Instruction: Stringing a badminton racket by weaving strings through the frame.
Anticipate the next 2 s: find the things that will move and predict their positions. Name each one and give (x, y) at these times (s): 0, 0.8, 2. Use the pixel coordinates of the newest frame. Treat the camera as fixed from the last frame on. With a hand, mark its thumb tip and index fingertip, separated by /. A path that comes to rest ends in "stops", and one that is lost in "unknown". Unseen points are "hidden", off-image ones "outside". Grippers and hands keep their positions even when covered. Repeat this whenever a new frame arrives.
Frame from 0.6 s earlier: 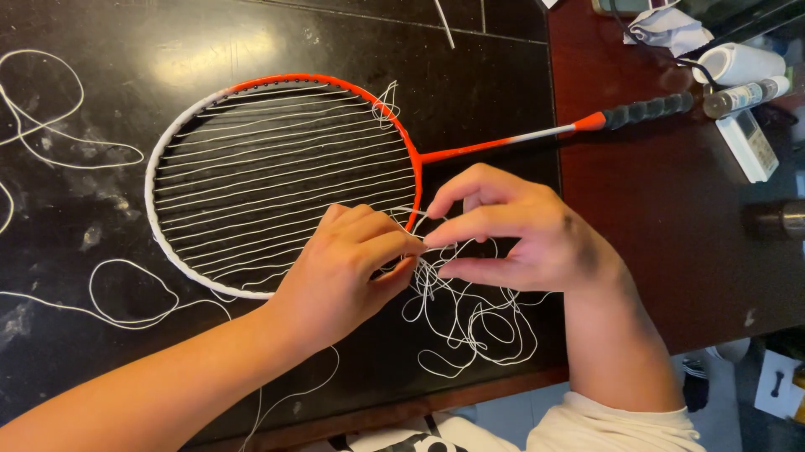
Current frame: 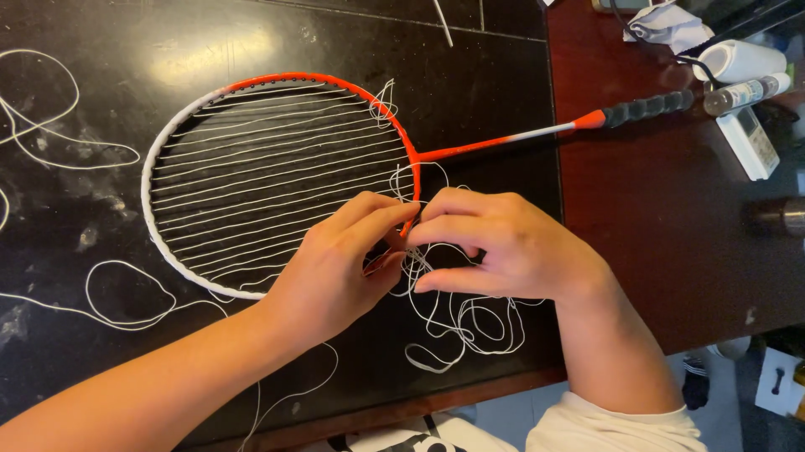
tangled white racket string: (455, 291) (462, 290) (470, 280)
left hand: (397, 262)/(420, 210) (394, 239)/(390, 221) (403, 272)/(394, 247)
right hand: (427, 281)/(419, 239) (455, 267)/(435, 261) (435, 247)/(436, 240)

